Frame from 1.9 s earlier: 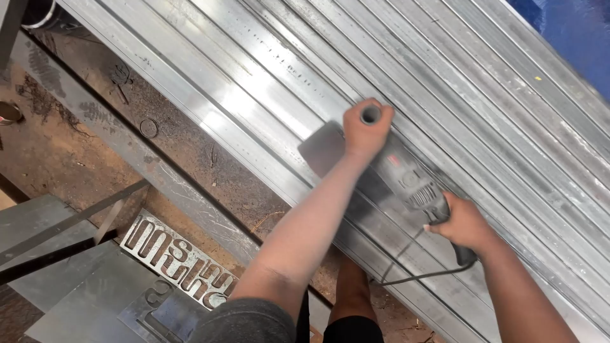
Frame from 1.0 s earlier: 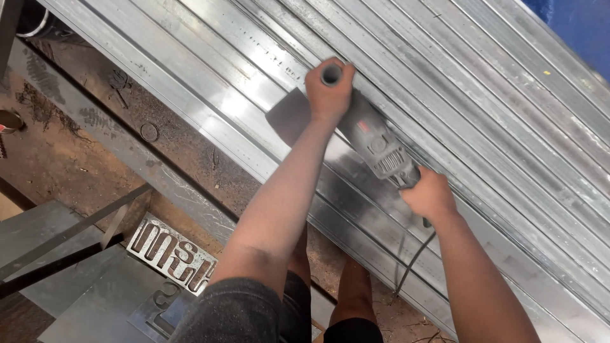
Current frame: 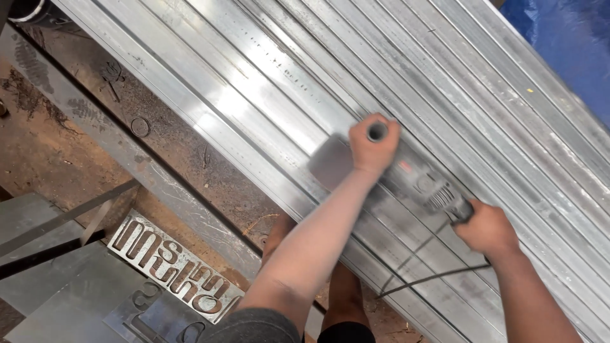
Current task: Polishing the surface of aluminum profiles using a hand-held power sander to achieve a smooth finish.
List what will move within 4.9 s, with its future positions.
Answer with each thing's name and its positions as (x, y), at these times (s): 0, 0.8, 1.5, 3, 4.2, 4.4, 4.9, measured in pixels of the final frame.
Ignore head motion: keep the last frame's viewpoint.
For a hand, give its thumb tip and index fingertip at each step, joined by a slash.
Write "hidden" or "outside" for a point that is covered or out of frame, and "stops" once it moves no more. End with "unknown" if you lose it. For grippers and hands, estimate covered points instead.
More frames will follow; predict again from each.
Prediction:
gray corded drum sander: (402, 175) (475, 198) (311, 39) (366, 107) (391, 138) (423, 177) (406, 165)
left hand: (392, 122)/(391, 135) (492, 145)/(484, 159) outside (357, 39)/(350, 54) (395, 78)/(382, 92) (438, 126)/(428, 137) (426, 105)/(415, 120)
right hand: (460, 226)/(462, 216) (521, 260)/(520, 253) (375, 103)/(375, 104) (416, 163)/(415, 159) (432, 196)/(438, 193) (462, 238)/(469, 229) (443, 226)/(449, 220)

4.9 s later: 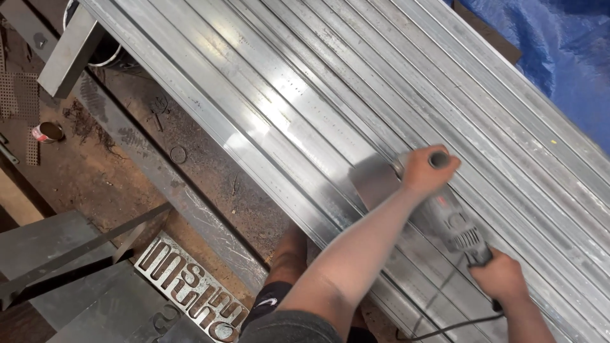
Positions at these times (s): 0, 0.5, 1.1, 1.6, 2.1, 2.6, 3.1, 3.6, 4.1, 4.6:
gray corded drum sander: (437, 208) (342, 107) (281, 48) (355, 118) (383, 145) (288, 48) outside outside (316, 76) (339, 88)
left hand: (457, 158)/(448, 170) (337, 41)/(332, 52) outside (344, 53)/(338, 66) (376, 81)/(361, 89) outside outside outside (296, 9)/(285, 20) (333, 19)/(324, 31)
right hand: (473, 268)/(478, 262) (382, 165)/(388, 162) (331, 105)/(335, 107) (407, 176)/(414, 171) (428, 215)/(437, 207) (332, 108)/(339, 112) (259, 34)/(271, 34) (288, 43)/(299, 44) (371, 135)/(382, 132) (385, 149)/(394, 150)

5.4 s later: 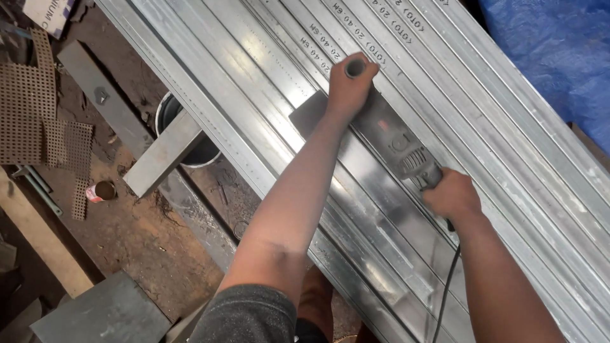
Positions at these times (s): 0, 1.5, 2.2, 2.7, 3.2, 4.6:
gray corded drum sander: (379, 132) outside (422, 255) (464, 309) outside (360, 167)
left hand: (378, 62)/(368, 76) outside (427, 208)/(425, 219) (486, 279)/(475, 290) outside (360, 110)/(356, 114)
right hand: (429, 194)/(430, 187) outside (469, 319)/(470, 304) outside outside (408, 230)/(412, 220)

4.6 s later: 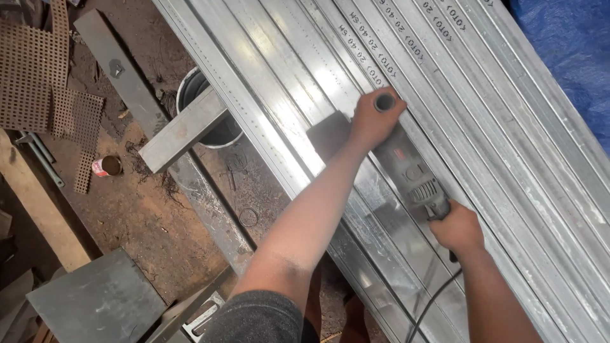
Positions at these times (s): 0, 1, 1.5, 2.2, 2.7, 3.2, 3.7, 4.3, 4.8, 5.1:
gray corded drum sander: (395, 160) (518, 337) (413, 209) (383, 207) (474, 338) outside (403, 251) (343, 176) (375, 276) outside
left hand: (404, 102)/(399, 106) (566, 319)/(555, 330) (429, 157)/(420, 167) (381, 156)/(380, 165) (498, 311)/(487, 320) outside (412, 208)/(410, 212) (344, 118)/(340, 128) (373, 237)/(371, 243) (432, 324)/(429, 334)
right hand: (437, 227)/(439, 218) outside (446, 271)/(450, 263) (424, 267)/(427, 253) outside outside (436, 315)/(441, 298) (378, 240)/(385, 227) (416, 338)/(424, 311) outside

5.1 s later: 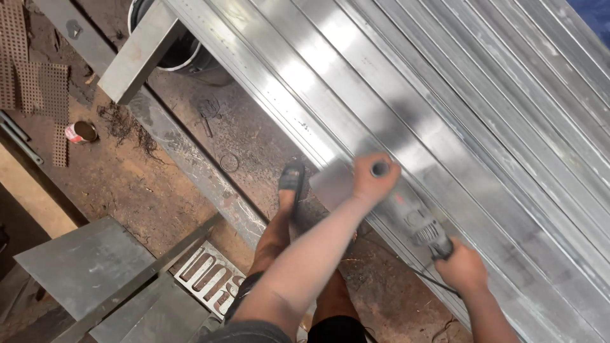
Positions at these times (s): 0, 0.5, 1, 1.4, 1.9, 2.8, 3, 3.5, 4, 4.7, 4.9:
gray corded drum sander: (396, 206) (433, 242) (329, 130) (334, 126) (433, 230) (327, 120) (282, 69) (276, 57) (369, 159) (388, 177) (340, 127)
left hand: (395, 162)/(394, 172) (444, 203)/(433, 215) (316, 71)/(316, 77) (325, 65)/(319, 77) (447, 189)/(435, 199) (315, 64)/(315, 70) (265, 7)/(264, 15) outside (371, 105)/(365, 114) (397, 122)/(390, 135) (336, 67)/(332, 79)
right hand: (437, 260)/(445, 246) (469, 300)/(474, 285) (374, 186)/(378, 178) (375, 183)/(382, 177) (467, 290)/(475, 279) (373, 174)/(381, 165) (332, 124)/(340, 114) (322, 113)/(332, 104) (405, 218)/(413, 209) (424, 236)/(429, 231) (384, 187)/(388, 177)

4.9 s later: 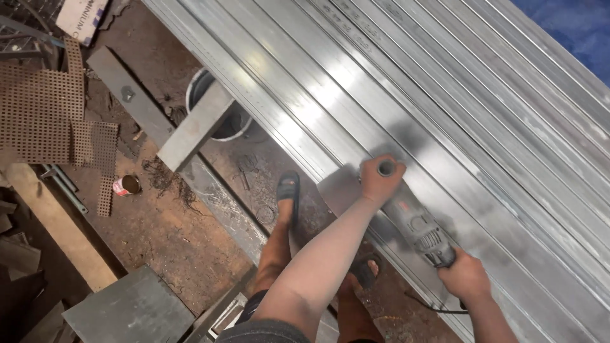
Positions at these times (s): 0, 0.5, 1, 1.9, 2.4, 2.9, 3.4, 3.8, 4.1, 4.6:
gray corded drum sander: (399, 212) (303, 113) (288, 95) (378, 185) (277, 82) (219, 22) (267, 69) (332, 134) (361, 164) (269, 74)
left hand: (400, 163)/(396, 174) (292, 60)/(287, 70) (276, 36)/(267, 47) (369, 128)/(358, 141) (262, 23)/(258, 33) outside (251, 10)/(243, 20) (319, 76)/(309, 85) (345, 103)/(330, 112) (255, 18)/(252, 26)
right hand: (445, 271)/(445, 257) (349, 166)/(354, 162) (333, 148)/(339, 144) (426, 250)/(434, 234) (317, 131)/(328, 128) (264, 70)/(276, 64) (310, 121)/(321, 116) (377, 193)/(385, 185) (410, 230)/(418, 212) (311, 123)/(319, 120)

